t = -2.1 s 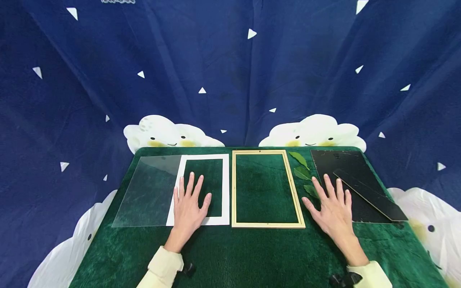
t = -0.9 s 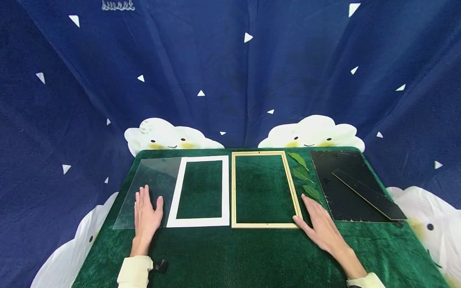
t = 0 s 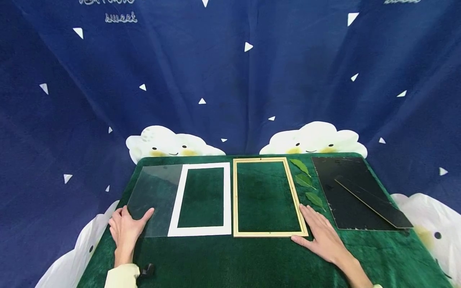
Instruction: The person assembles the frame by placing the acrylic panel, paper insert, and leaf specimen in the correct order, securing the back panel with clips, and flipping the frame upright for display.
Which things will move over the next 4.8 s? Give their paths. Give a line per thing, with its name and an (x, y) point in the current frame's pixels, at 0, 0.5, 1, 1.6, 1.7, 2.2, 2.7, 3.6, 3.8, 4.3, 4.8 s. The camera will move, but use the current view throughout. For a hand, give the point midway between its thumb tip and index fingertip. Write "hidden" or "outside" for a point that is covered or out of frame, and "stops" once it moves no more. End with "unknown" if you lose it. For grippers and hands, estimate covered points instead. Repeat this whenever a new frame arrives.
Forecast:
clear acrylic panel: (152, 199) (152, 199) (156, 199) (156, 198) (156, 198) (153, 199) (154, 199) (157, 198) (158, 197) (165, 193) (177, 192)
left hand: (139, 209) (139, 209) (137, 209) (137, 207) (136, 206) (131, 208) (131, 209) (135, 209) (137, 209) (142, 205) (153, 202)

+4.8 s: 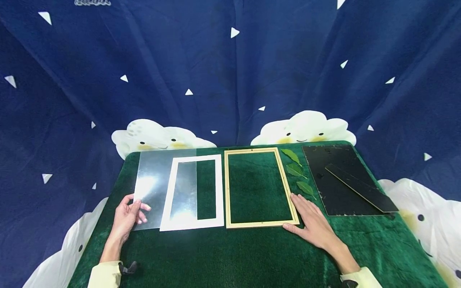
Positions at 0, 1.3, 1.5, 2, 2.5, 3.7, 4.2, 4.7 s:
clear acrylic panel: (166, 187) (189, 185) (193, 184) (206, 184) (213, 178) (241, 182) (250, 183) (254, 182)
left hand: (143, 198) (165, 196) (169, 195) (181, 195) (189, 190) (216, 191) (224, 191) (230, 190)

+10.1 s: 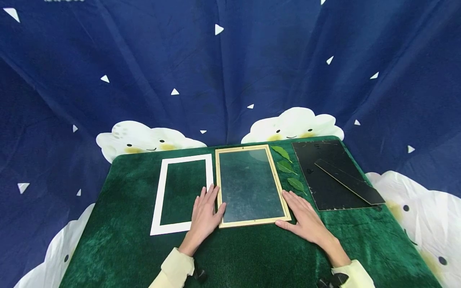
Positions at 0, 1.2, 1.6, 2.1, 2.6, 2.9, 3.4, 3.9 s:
left hand: (224, 195) (158, 193) (160, 197) stops

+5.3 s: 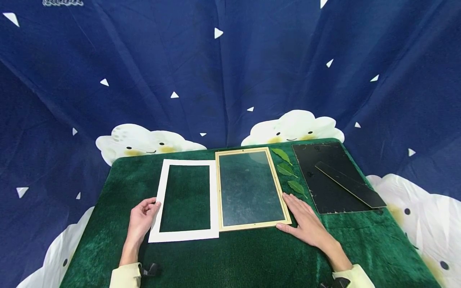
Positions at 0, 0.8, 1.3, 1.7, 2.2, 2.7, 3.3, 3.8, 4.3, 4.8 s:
white paper mat insert: (187, 198) (186, 192) (187, 192) (186, 192) (188, 193) (188, 193) (183, 187) (195, 186) (214, 188) (221, 188)
left hand: (161, 201) (161, 198) (161, 198) (160, 198) (159, 200) (158, 204) (154, 203) (167, 202) (186, 201) (195, 201)

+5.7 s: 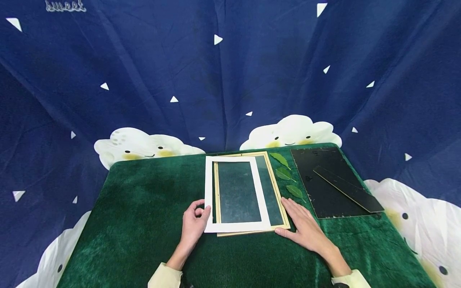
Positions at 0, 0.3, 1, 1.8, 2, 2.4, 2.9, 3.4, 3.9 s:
white paper mat insert: (235, 193) (238, 192) (246, 191) stops
left hand: (210, 204) (212, 204) (221, 203) stops

